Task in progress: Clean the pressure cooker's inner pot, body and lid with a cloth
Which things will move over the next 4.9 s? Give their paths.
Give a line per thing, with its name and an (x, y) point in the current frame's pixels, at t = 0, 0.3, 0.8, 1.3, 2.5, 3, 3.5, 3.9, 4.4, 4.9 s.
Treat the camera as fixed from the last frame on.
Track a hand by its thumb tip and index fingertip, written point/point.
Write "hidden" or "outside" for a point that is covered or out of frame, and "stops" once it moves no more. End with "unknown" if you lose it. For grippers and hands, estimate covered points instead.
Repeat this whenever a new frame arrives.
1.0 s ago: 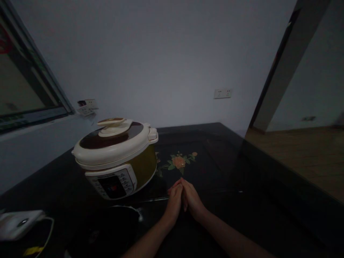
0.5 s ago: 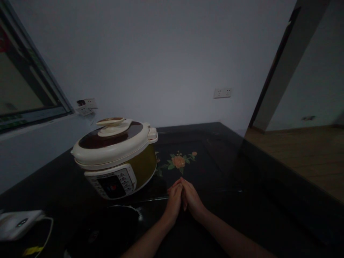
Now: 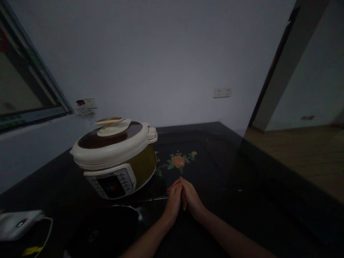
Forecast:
hinged pressure cooker lid: (111, 138) (111, 138) (111, 138) (111, 138) (111, 138) (111, 138) (116, 142) (112, 138) (112, 136) (117, 133)
left hand: (183, 183)/(184, 185) (183, 183)/(184, 184) (183, 182)/(185, 183) (183, 182)/(184, 184) (114, 171)/(120, 173) (62, 147)/(69, 143) (76, 144)/(92, 142) (85, 138)/(93, 136) (87, 135)/(91, 132) (87, 134)/(94, 131)
right hand: (180, 177)/(174, 187) (180, 177)/(174, 187) (180, 177)/(174, 187) (180, 177)/(174, 188) (181, 155)/(175, 166) (163, 133)/(164, 133) unknown

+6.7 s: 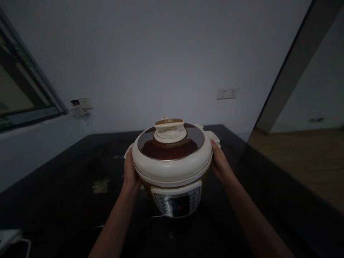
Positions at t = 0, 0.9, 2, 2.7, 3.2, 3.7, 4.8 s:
black cloth with white trim: (137, 243) (137, 243) (137, 243) (137, 243) (137, 243) (104, 250) (189, 252)
right hand: (209, 139)/(203, 135) (208, 139)/(203, 135) (210, 141)/(202, 138) (240, 181)/(231, 170) (117, 256)/(117, 249) (120, 255)/(125, 237) (215, 240)/(206, 229)

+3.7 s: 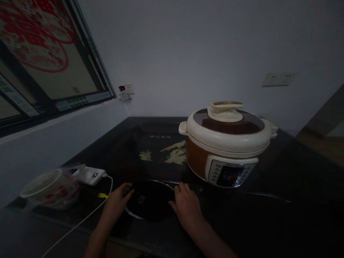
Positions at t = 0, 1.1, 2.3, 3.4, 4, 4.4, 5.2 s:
black cloth with white trim: (150, 200) (234, 217) (232, 215) (259, 187) stops
left hand: (133, 189)/(132, 186) (208, 206)/(212, 205) (206, 210)/(213, 206) (188, 120)/(186, 119) (187, 121)/(188, 120) (187, 120)/(189, 122) unknown
right hand: (173, 202)/(174, 191) (263, 212)/(250, 204) (263, 212)/(250, 208) (255, 85)/(248, 84) (214, 111)/(208, 105) (212, 109)/(209, 108) (211, 108)/(211, 107)

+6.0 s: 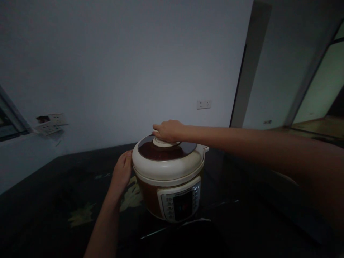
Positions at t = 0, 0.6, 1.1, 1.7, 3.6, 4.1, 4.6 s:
hinged pressure cooker lid: (168, 151) (167, 151) (167, 151) (169, 149) hidden hidden (232, 106)

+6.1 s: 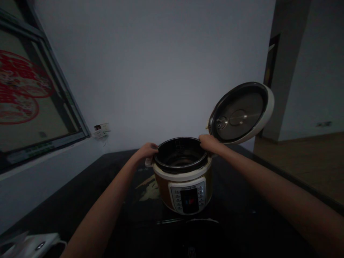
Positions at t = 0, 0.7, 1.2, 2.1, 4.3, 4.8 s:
dark nonstick inner pot: (181, 154) (180, 145) (179, 127) outside (117, 257) (117, 255)
left hand: (158, 152)/(159, 150) (155, 138)/(157, 135) (144, 116)/(145, 106) (63, 218)/(69, 197) (98, 220)/(98, 214) unknown
right hand: (201, 144)/(201, 142) (204, 130)/(200, 127) unknown

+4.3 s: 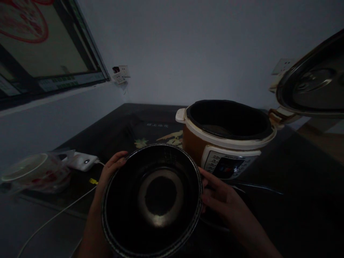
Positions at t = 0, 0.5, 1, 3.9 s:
black cloth with white trim: (220, 218) (220, 218) (222, 204) (242, 226)
right hand: (200, 194)/(195, 168) (216, 201)/(206, 184) (253, 203)/(252, 202) (243, 249)/(242, 211)

